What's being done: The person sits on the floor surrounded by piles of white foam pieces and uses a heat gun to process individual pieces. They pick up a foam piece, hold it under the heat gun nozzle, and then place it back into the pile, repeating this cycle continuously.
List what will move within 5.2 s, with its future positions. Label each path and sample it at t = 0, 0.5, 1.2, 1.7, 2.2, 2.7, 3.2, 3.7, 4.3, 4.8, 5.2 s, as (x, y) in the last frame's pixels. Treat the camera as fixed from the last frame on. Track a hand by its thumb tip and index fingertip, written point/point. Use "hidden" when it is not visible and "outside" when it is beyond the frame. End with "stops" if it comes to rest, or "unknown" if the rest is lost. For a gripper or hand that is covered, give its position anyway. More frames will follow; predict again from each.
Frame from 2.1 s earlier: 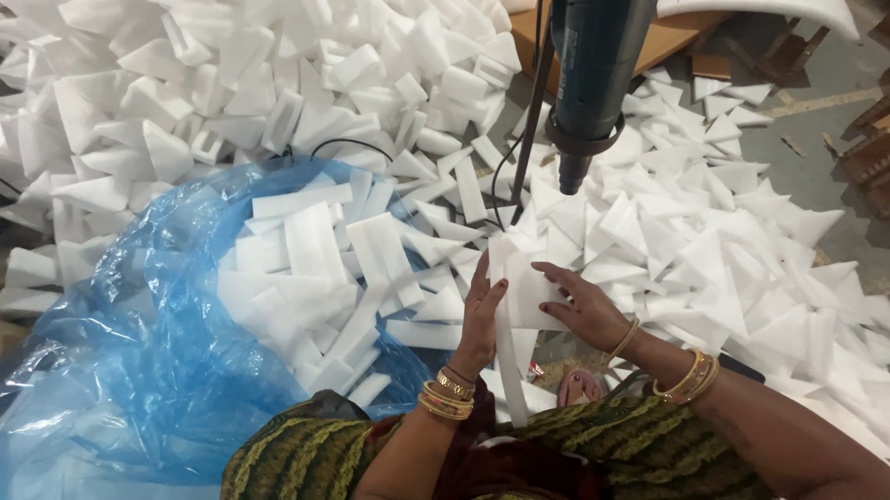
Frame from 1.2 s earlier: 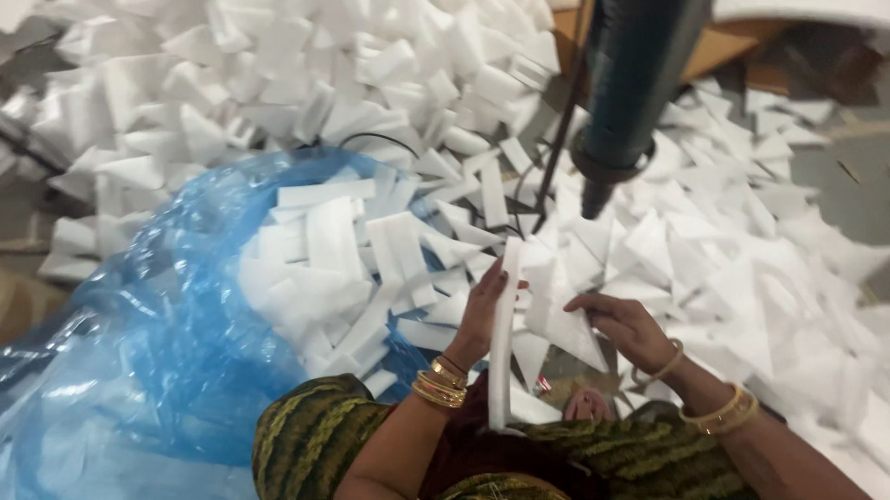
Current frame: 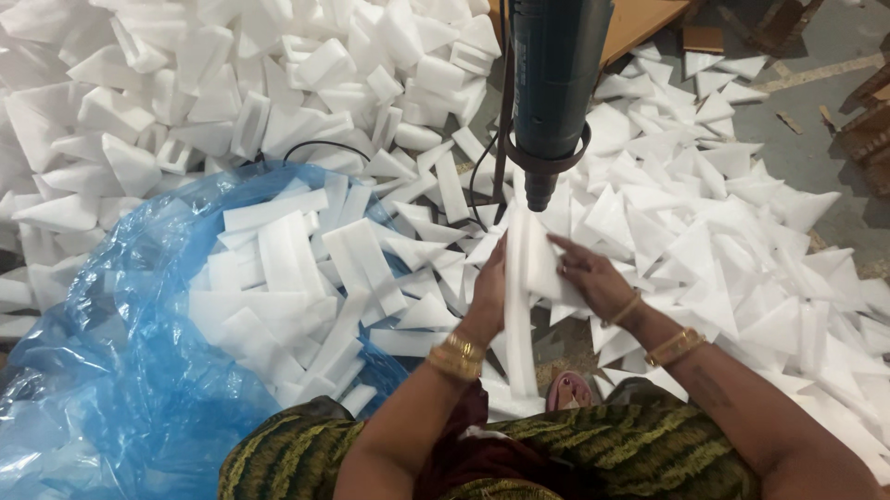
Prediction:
white foam strip: (519, 299) (512, 308) (427, 307) (388, 329) (391, 330) (393, 306) (459, 338) (448, 307) (461, 336) (469, 338) (480, 332)
white foam triangle: (548, 272) (545, 277) (447, 280) (410, 309) (413, 307) (420, 331) (478, 364) (478, 356) (492, 365) (499, 365) (512, 365)
white foam triangle: hidden hidden hidden hidden (516, 350) (514, 340) (457, 317) (482, 301) (495, 302) (501, 304) (519, 304)
left hand: (502, 242)/(520, 230) (501, 252)/(516, 232) (405, 271)/(412, 254) (357, 283)/(342, 272) (359, 279)/(347, 265) (399, 287)/(377, 266) (459, 310)/(436, 282) (456, 311)/(429, 276) (455, 299)/(457, 272) (464, 305)/(463, 274) (475, 297)/(482, 272)
right hand: (562, 270)/(549, 239) (562, 277)/(549, 243) (468, 288)/(457, 260) (470, 295)/(469, 279) (504, 353)/(506, 319) (524, 348)/(507, 324) (468, 344)/(467, 333) (477, 335)/(484, 304) (512, 306)/(500, 275) (517, 305)/(505, 276) (534, 302)/(521, 272)

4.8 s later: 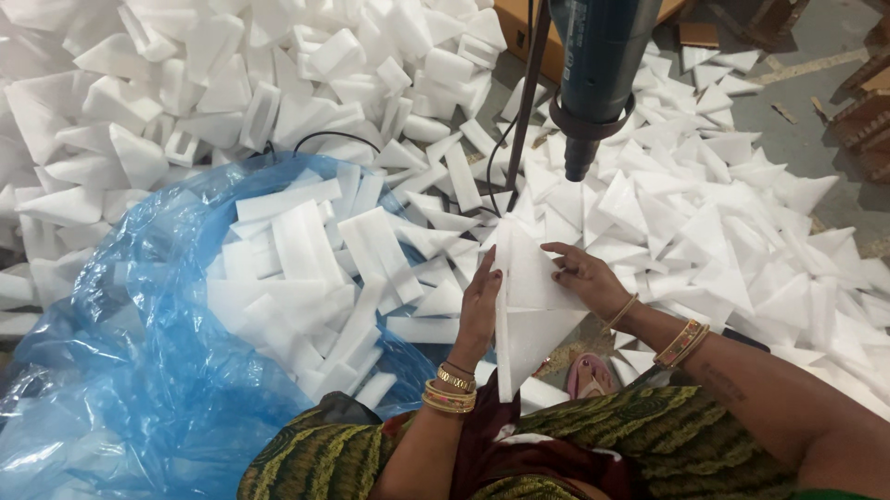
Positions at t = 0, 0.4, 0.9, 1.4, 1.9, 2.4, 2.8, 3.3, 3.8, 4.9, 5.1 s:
white foam strip: (503, 312) (517, 304) (547, 241) (541, 299) (519, 314) (536, 325) (557, 313) (579, 286) (577, 307) (558, 208) (564, 218)
white foam triangle: (535, 337) (551, 336) (592, 251) (575, 327) (554, 340) (502, 375) (510, 360) (548, 311) (539, 336) (522, 222) (526, 230)
white foam triangle: (535, 278) (552, 278) (581, 205) (575, 265) (550, 278) (502, 299) (500, 276) (555, 252) (548, 288) (536, 183) (540, 192)
left hand: (499, 279)/(495, 249) (514, 268)/(517, 246) (547, 180)/(565, 172) (537, 252)/(539, 227) (528, 282)/(517, 244) (513, 284)/(558, 265) (504, 284)/(545, 278) (531, 297)/(509, 257) (541, 303)/(530, 261) (531, 168)/(536, 139) (534, 179)/(537, 153)
right hand: (553, 277)/(539, 249) (568, 275)/(554, 247) (600, 207)/(588, 182) (594, 259)/(580, 230) (570, 274)/(554, 240) (581, 261)/(559, 242) (586, 266)/(565, 244) (596, 234)/(596, 214) (564, 265)/(549, 255) (568, 149)/(559, 150) (577, 165)/(564, 159)

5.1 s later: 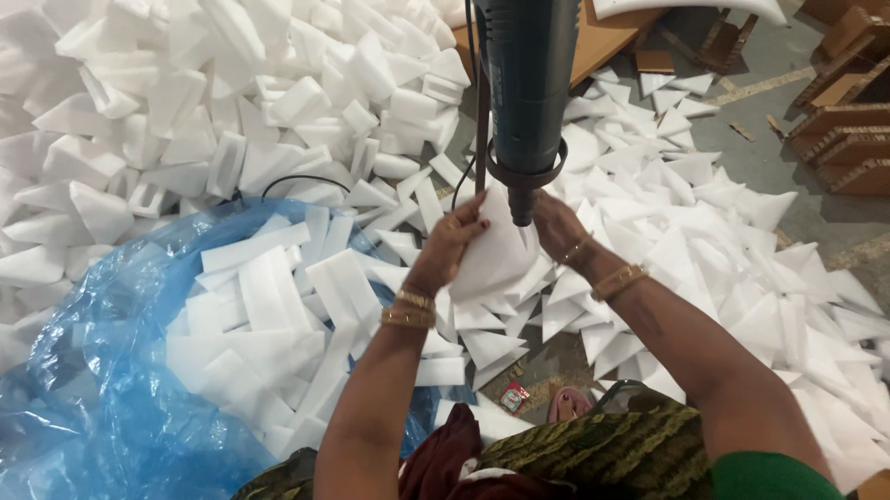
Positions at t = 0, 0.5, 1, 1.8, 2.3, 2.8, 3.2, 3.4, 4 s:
white foam strip: (520, 258) (535, 351) (532, 375) (529, 373) (491, 335) (526, 358) (544, 361) (553, 361) (558, 319)
white foam triangle: (484, 272) (504, 380) (500, 404) (497, 402) (483, 355) (477, 329) (501, 333) (516, 330) (527, 290)
white foam triangle: (495, 233) (514, 322) (505, 338) (506, 338) (487, 312) (478, 387) (497, 391) (511, 391) (519, 347)
left hand: (485, 222)/(489, 195) (503, 334)/(497, 290) (496, 358)/(487, 307) (497, 359)/(492, 308) (438, 326)/(447, 295) (472, 340)/(454, 291) (498, 352)/(480, 300) (507, 361)/(497, 304) (517, 312)/(511, 265)
right hand: (530, 204)/(517, 198) (528, 299)/(515, 271) (522, 316)/(504, 280) (538, 297)/(511, 260) (504, 368)/(501, 304) (526, 313)/(519, 273) (531, 303)/(523, 282) (534, 305)/(519, 287) (542, 258)/(520, 254)

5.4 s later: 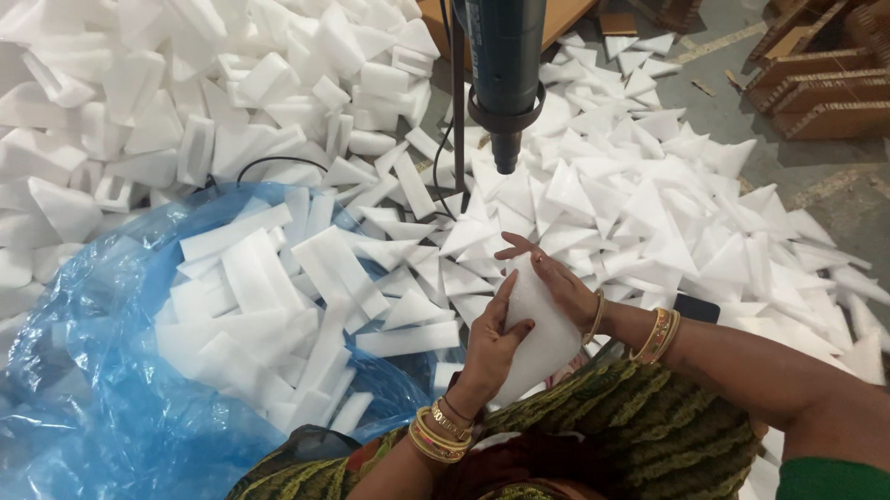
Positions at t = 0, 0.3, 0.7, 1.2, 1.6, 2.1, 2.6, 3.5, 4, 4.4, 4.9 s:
white foam strip: (562, 331) (569, 338) (575, 342) (569, 331) (565, 328) (408, 280) hidden hidden hidden hidden hidden
white foam triangle: (534, 301) (544, 310) (555, 313) (542, 294) (540, 290) (398, 268) hidden hidden hidden hidden hidden
white foam triangle: (530, 361) (540, 366) (547, 368) (532, 356) (528, 353) (400, 297) hidden hidden hidden hidden hidden
bunch of white foam triangles: hidden hidden hidden hidden hidden hidden hidden (602, 220) (602, 220) (596, 213) (506, 310)
left hand: (533, 326)/(517, 272) (543, 333)/(531, 280) (550, 340)/(548, 286) (530, 323)/(523, 267) (528, 320)/(521, 267) (408, 256)/(403, 218) (359, 214)/(332, 190) (411, 357)/(402, 331) (425, 355)/(421, 321) (419, 356)/(418, 326) (430, 357)/(424, 327)
right hand: (533, 255)/(504, 238) (541, 252)/(504, 235) (547, 230)/(504, 231) (559, 223)/(528, 260) (550, 224)/(533, 250) (531, 319)/(530, 314) (539, 324)/(531, 314) (582, 264)/(578, 249) (585, 218)/(593, 186) (575, 221)/(592, 186) (543, 320)/(529, 280)

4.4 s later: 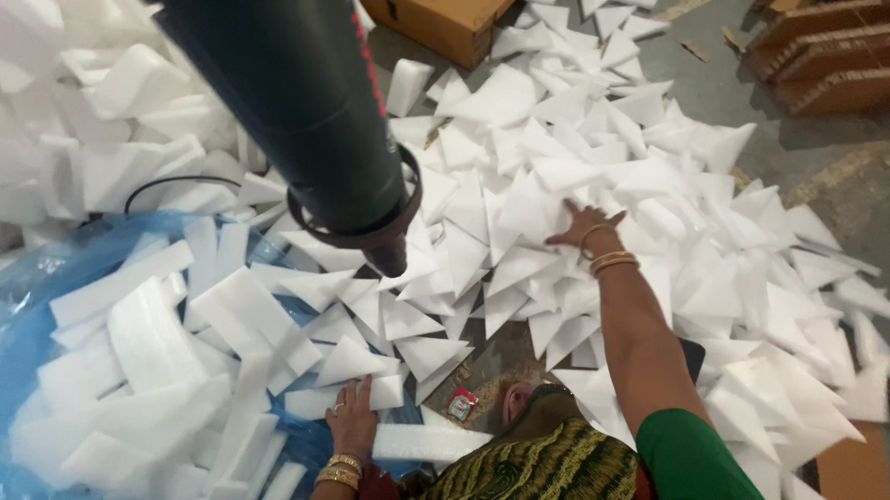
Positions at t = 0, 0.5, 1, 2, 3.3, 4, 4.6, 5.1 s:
white foam strip: (345, 399) (346, 400) (395, 368) (394, 381) (359, 487) (382, 491) outside (407, 379)
bunch of white foam triangles: (573, 222) (471, 343) (468, 364) (468, 364) hidden hidden hidden hidden
white foam triangle: hidden hidden hidden (532, 358) (437, 429) (438, 400) (444, 393) (463, 303)
left hand: (367, 411)/(366, 376) (379, 413)/(372, 376) (398, 388)/(384, 358) (392, 370)/(383, 345) (346, 413)/(385, 395) (366, 405)/(383, 356) (367, 414)/(380, 357) (401, 289)/(427, 261)
right hand: (545, 246)/(566, 199) (504, 377)/(490, 320) (613, 251)/(660, 216) (506, 332)/(508, 313) (451, 426)/(431, 384) (448, 399)/(429, 348) (456, 391)/(436, 343) (463, 293)/(445, 248)

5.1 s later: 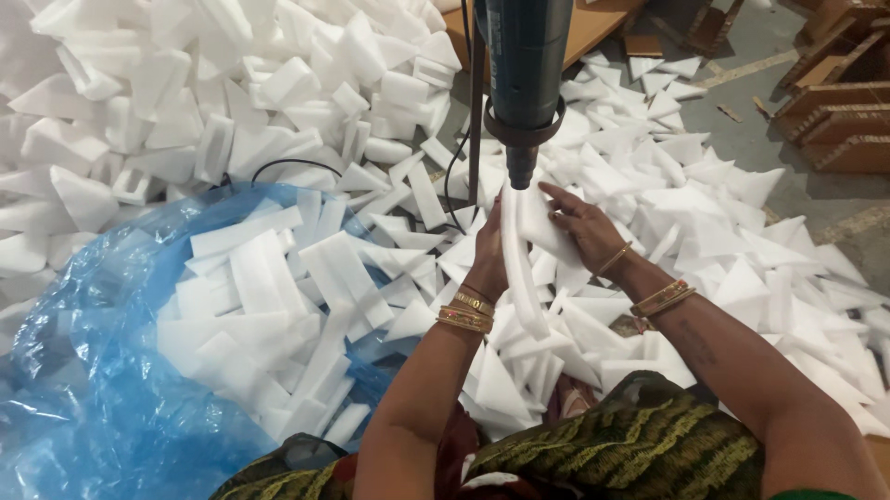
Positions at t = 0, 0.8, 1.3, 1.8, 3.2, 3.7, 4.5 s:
white foam strip: (516, 264) (489, 345) (465, 320) (417, 326) (462, 343) (486, 351) (521, 273)
white foam triangle: (548, 232) (515, 305) (483, 304) (450, 344) (495, 369) (520, 373) (557, 286)
white foam triangle: hidden hidden hidden (517, 326) (517, 312) (517, 305) (552, 230)
left hand: (508, 209)/(531, 188) (475, 305)/(473, 269) (437, 292)/(462, 290) (410, 300)/(408, 283) (460, 313)/(456, 288) (480, 319)/(470, 285) (506, 223)/(513, 201)
right hand: (551, 221)/(537, 190) (521, 301)/(503, 268) (503, 337)/(490, 331) (538, 350)/(519, 327) (539, 303)/(520, 296) (528, 301)/(515, 274) (563, 214)/(547, 188)

